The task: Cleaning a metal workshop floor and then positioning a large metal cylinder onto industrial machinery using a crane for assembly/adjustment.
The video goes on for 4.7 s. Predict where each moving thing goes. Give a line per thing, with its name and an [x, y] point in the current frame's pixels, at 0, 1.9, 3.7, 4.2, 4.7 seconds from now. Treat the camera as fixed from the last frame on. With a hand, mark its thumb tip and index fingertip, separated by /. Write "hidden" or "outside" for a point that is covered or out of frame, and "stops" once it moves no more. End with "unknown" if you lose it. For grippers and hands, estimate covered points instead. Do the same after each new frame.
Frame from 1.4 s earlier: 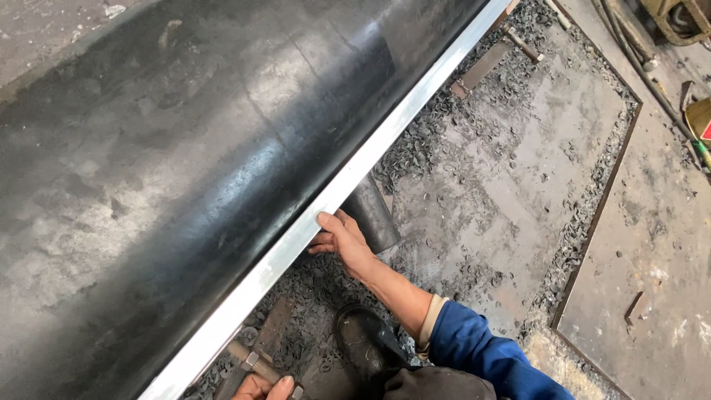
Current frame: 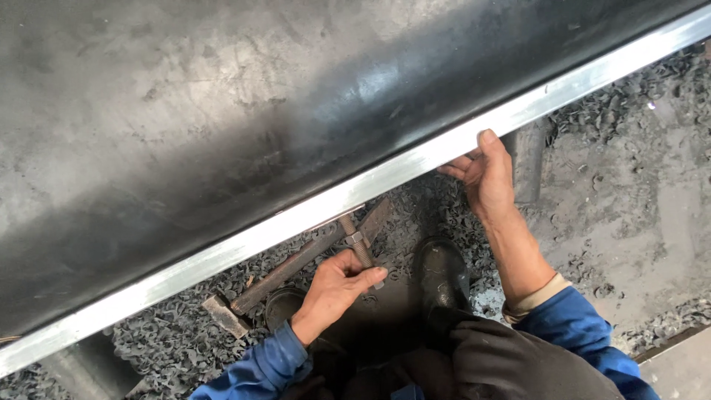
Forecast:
rusty threaded clamp bolt: [360, 248] [342, 233] [391, 248] stops
left hand: [379, 273]/[368, 277] [352, 264]/[349, 252] [281, 237]/[281, 229] [60, 366]/[80, 350] outside
right hand: [489, 133]/[460, 124] [528, 140]/[499, 127] [410, 109]/[405, 122] unknown

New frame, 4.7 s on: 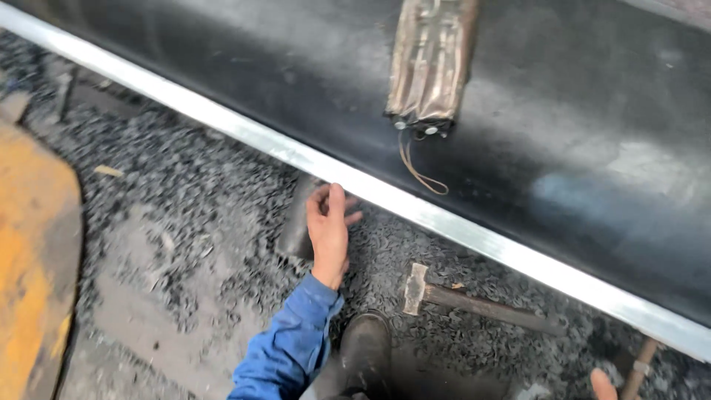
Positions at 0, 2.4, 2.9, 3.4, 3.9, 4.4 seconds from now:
large double open-ended wrench: hidden [197, 316] [264, 249] [439, 297] outside outside
left hand: [336, 191]/[334, 187] [204, 316]/[184, 305] [272, 249]/[269, 230] [446, 282]/[438, 291] [573, 380]/outside [566, 367]/[550, 383]

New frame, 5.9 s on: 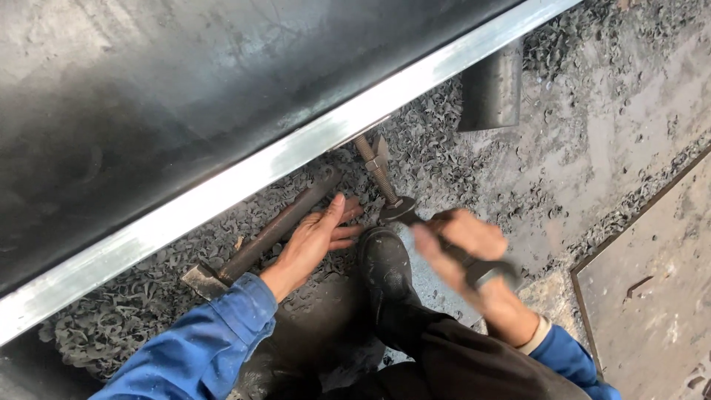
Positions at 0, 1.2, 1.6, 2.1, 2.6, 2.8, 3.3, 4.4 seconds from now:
large double open-ended wrench: [447, 242] [448, 245] [451, 173] [481, 231] [421, 267] [449, 233] [444, 169] [474, 176]
rusty threaded clamp bolt: [375, 170] [378, 171] [394, 171] [379, 173] [381, 171] [379, 162] [385, 166] [388, 169]
left hand: [336, 198]/[353, 204] [318, 203]/[337, 207] [310, 205]/[332, 210] [317, 205]/[331, 213] [318, 205]/[332, 212] [304, 202]/[323, 209] [294, 203]/[315, 211] [277, 202]/[301, 210]
right hand: [418, 223]/[433, 229] [416, 226]/[439, 241] [458, 145]/[451, 165] [457, 211]/[472, 228] [391, 243]/[420, 251] [422, 218]/[451, 232] [449, 143]/[446, 163] [478, 147]/[471, 170]

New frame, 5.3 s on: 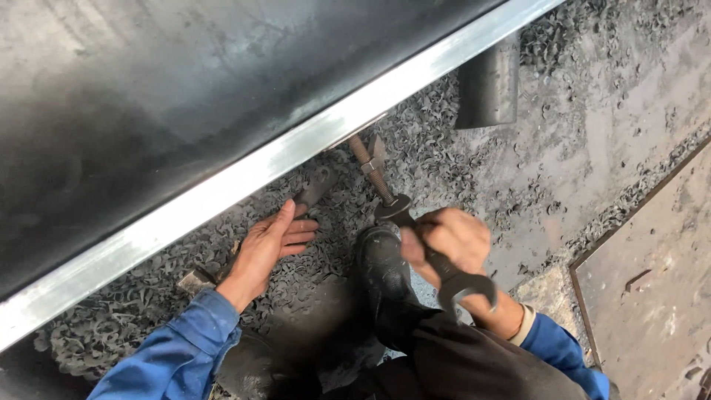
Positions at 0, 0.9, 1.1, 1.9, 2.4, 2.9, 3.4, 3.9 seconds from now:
large double open-ended wrench: [432, 254] [487, 177] [494, 212] [500, 193] [495, 182] [476, 225] [499, 224] [425, 200]
rusty threaded clamp bolt: [371, 170] [368, 178] [368, 178] [393, 172] [387, 170] [366, 172] [382, 183] [344, 183]
left hand: [287, 204]/[304, 210] [297, 216]/[310, 218] [306, 216]/[318, 219] [303, 205]/[320, 206] [318, 225]/[322, 211] [375, 242]/[370, 206] [379, 237]/[373, 230] [378, 240]/[384, 230]
right hand: [405, 223]/[423, 234] [499, 155]/[492, 175] [486, 187]/[482, 209] [485, 176]/[479, 191] [521, 157]/[500, 179] [446, 200]/[457, 225] [552, 220]/[639, 211] [460, 143]/[452, 156]

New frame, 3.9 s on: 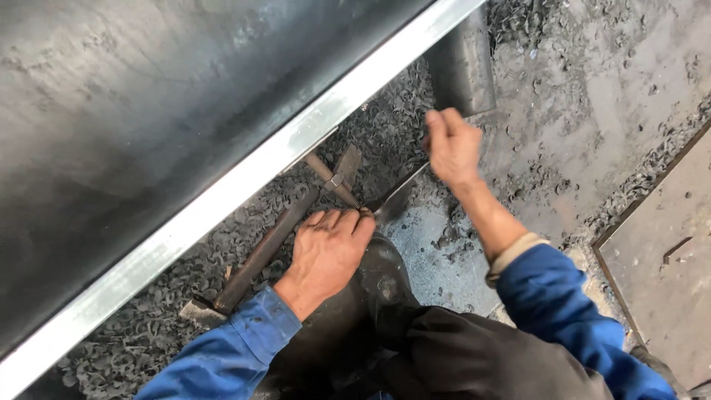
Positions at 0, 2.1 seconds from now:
left hand: [362, 233]/[365, 222] [292, 127]/[301, 88]

